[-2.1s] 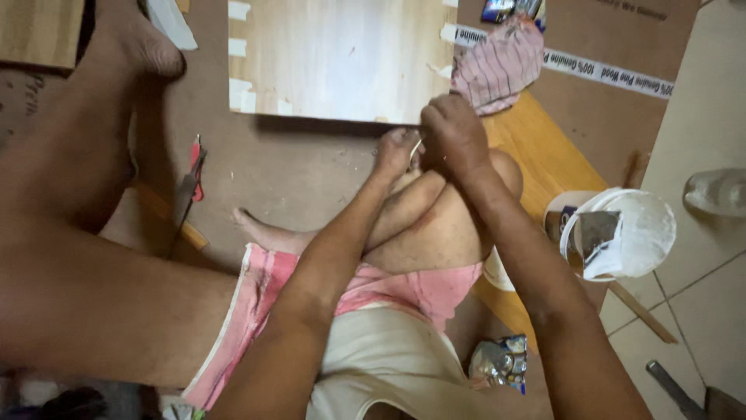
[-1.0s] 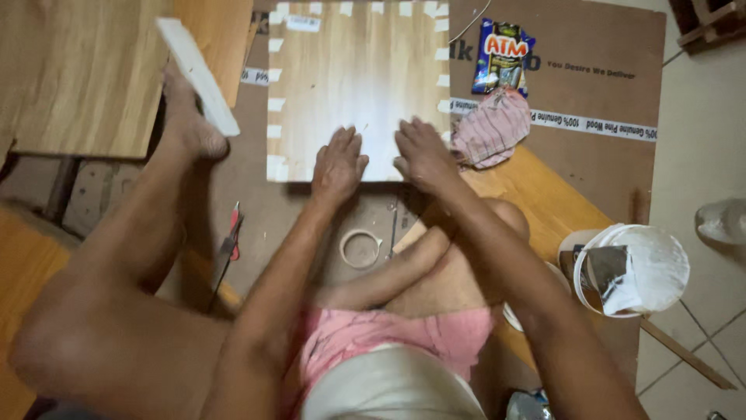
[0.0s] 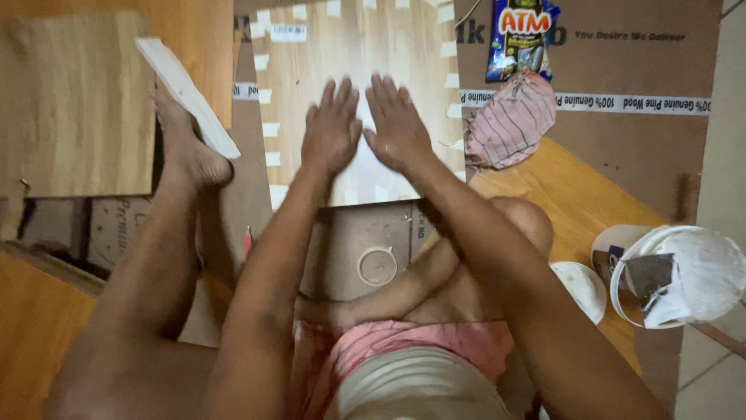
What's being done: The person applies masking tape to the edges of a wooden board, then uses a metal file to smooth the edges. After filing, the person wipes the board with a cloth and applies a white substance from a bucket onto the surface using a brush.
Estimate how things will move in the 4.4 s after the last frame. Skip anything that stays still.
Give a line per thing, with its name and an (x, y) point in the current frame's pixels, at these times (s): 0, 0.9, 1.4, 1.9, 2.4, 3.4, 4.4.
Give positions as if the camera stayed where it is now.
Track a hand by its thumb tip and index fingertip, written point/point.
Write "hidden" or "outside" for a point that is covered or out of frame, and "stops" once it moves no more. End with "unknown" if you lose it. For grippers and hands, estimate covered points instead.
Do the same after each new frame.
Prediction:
wooden stool with taped laminate top: (359, 99) (365, 91) (368, 115) (367, 102) (317, 156) (312, 157) (306, 148)
left hand: (358, 122)/(355, 90) (359, 69)/(351, 38) (342, 194)/(341, 178) (275, 188)/(273, 188) (266, 234)/(272, 232) (273, 232)/(282, 233) (264, 229)/(269, 227)
right hand: (365, 128)/(371, 85) (362, 72)/(373, 28) (368, 193)/(369, 163) (463, 153)/(458, 157) (400, 229)/(391, 219) (379, 242)/(371, 222) (360, 213)/(356, 184)

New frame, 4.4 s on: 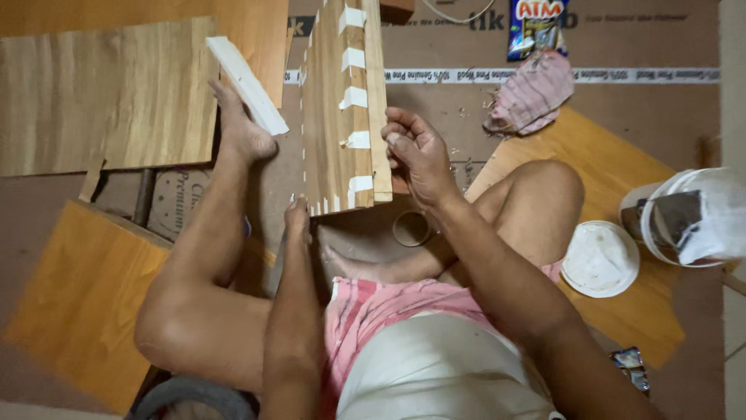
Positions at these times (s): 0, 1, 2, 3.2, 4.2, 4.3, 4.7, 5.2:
wooden stool with taped laminate top: (344, 105) (358, 93) (360, 93) (356, 90) (355, 87) stops
left hand: (303, 195)/(307, 196) (342, 132)/(330, 105) (351, 136)/(342, 109) (352, 118)/(334, 80) (350, 121)/(337, 76) (350, 120)/(337, 82) (350, 118)/(328, 68) (346, 103)/(341, 71)
right hand: (393, 137)/(389, 115) (383, 144)/(378, 117) (382, 145)/(377, 114) (372, 146)/(374, 104) (373, 143)/(375, 103) (373, 144)/(374, 103) (373, 145)/(373, 106) (366, 145)/(367, 108)

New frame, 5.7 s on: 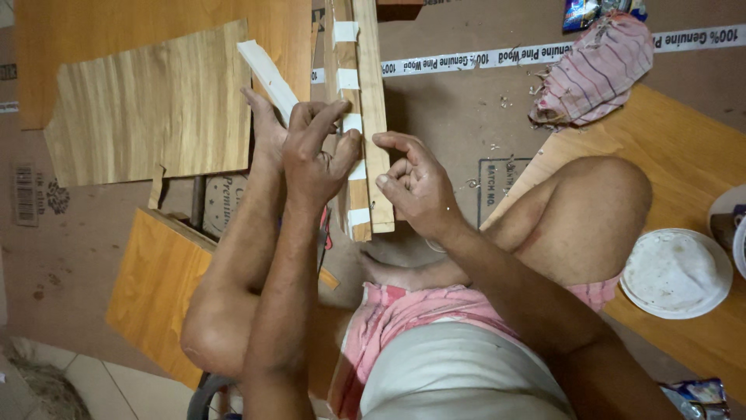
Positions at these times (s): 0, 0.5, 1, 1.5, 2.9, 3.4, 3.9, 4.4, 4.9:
wooden stool with taped laminate top: (357, 111) (367, 101) (329, 151) (416, 135) (438, 145) outside outside outside outside
left hand: (351, 136)/(341, 107) (318, 185)/(312, 171) (276, 140)/(294, 131) (247, 122)/(280, 106) (321, 178)/(290, 110) (397, 61)/(388, 43) (435, 172)/(417, 153) (434, 209)/(428, 193) (444, 217)/(439, 196)
right hand: (380, 181)/(379, 139) (397, 172)/(418, 121) (359, 207)/(361, 149) (452, 93)/(494, 30) (479, 122)/(503, 68) outside outside outside outside

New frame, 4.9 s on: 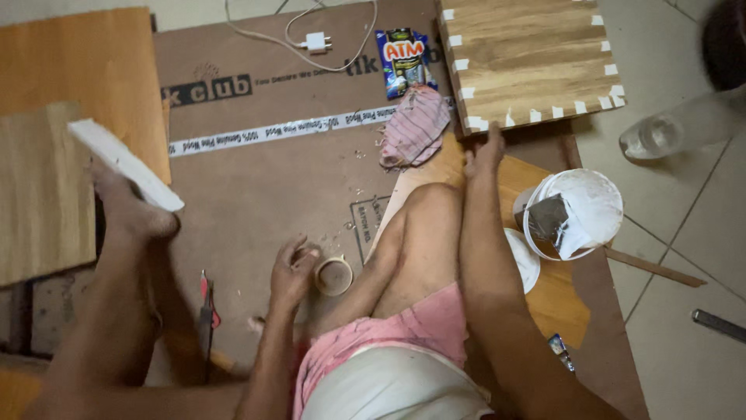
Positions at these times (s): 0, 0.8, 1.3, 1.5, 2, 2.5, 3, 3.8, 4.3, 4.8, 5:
orange laminate sheet with grey back: outside outside outside outside outside (88, 318) (197, 162) (257, 180) (268, 190) stops
wooden stool with bare top: hidden outside outside outside (61, 396) (121, 313) (198, 205) (262, 189) (276, 197) stops
left hand: (312, 256)/(303, 241) outside outside outside/(87, 418) outside unknown
right hand: (496, 124)/(495, 126) (356, 218)/(358, 203) (362, 243)/(360, 227) (360, 246)/(360, 231) (350, 242)/(346, 227) (339, 237)/(337, 219) (361, 199)/(360, 188) (358, 180)/(348, 173) (353, 243)/(360, 209) stops

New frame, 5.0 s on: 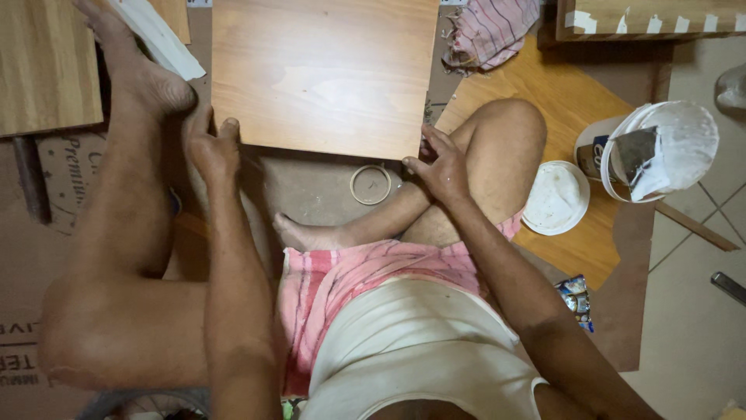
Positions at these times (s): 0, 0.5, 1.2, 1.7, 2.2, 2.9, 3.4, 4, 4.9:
orange laminate sheet with grey back: (322, 64) (327, 80) (341, 70) (336, 56) (337, 51) (312, 38) outside (255, 15) (97, 75)
wooden stool with bare top: (322, 76) (329, 91) (343, 79) (340, 65) (340, 58) (354, 52) stops
left hand: (231, 123)/(208, 107) (231, 114)/(209, 98) (230, 140)/(210, 103) (233, 144)/(211, 110) (234, 144)/(212, 110) (203, 122)/(177, 93) (307, 132)/(309, 120) (290, 130)/(287, 114) outside
right hand: (407, 162)/(424, 124) (406, 158)/(421, 123) (399, 158)/(407, 132) (400, 159)/(407, 133) (401, 162)/(409, 135) (393, 172)/(403, 145) (393, 140)/(383, 114) (374, 147)/(379, 119) (376, 20)/outside

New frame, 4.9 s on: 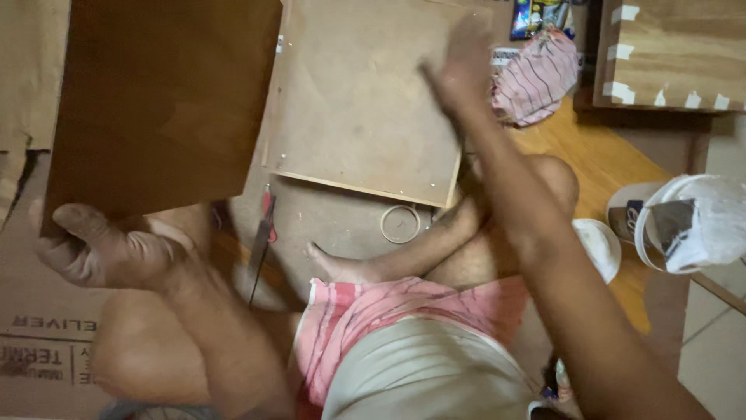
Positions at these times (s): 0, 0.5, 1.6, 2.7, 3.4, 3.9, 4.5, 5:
orange laminate sheet with grey back: (163, 99) (294, 100) (342, 85) stops
white glue bucket: (685, 223) (685, 223) (706, 246) (702, 232) (642, 205) (591, 193) (559, 144) (680, 185)
flat glue spreader card: (674, 222) (674, 222) (674, 222) (686, 219) (631, 216) (598, 173) (369, 110) (381, 157)
left hand: (64, 219)/(55, 204) (316, 206)/(309, 196) (532, 234)/(537, 226) (700, 236)/(722, 229) (635, 215)/(633, 213) (585, 191)/(583, 185) (358, 128)/(354, 121) (391, 178)/(390, 176)
right hand: (427, 65)/(467, 24) (356, 285)/(342, 264) outside/(732, 267) (699, 275)/(729, 257) (678, 248)/(703, 225) (659, 217)/(673, 188) (634, 167)/(635, 140) (720, 225)/(719, 202)

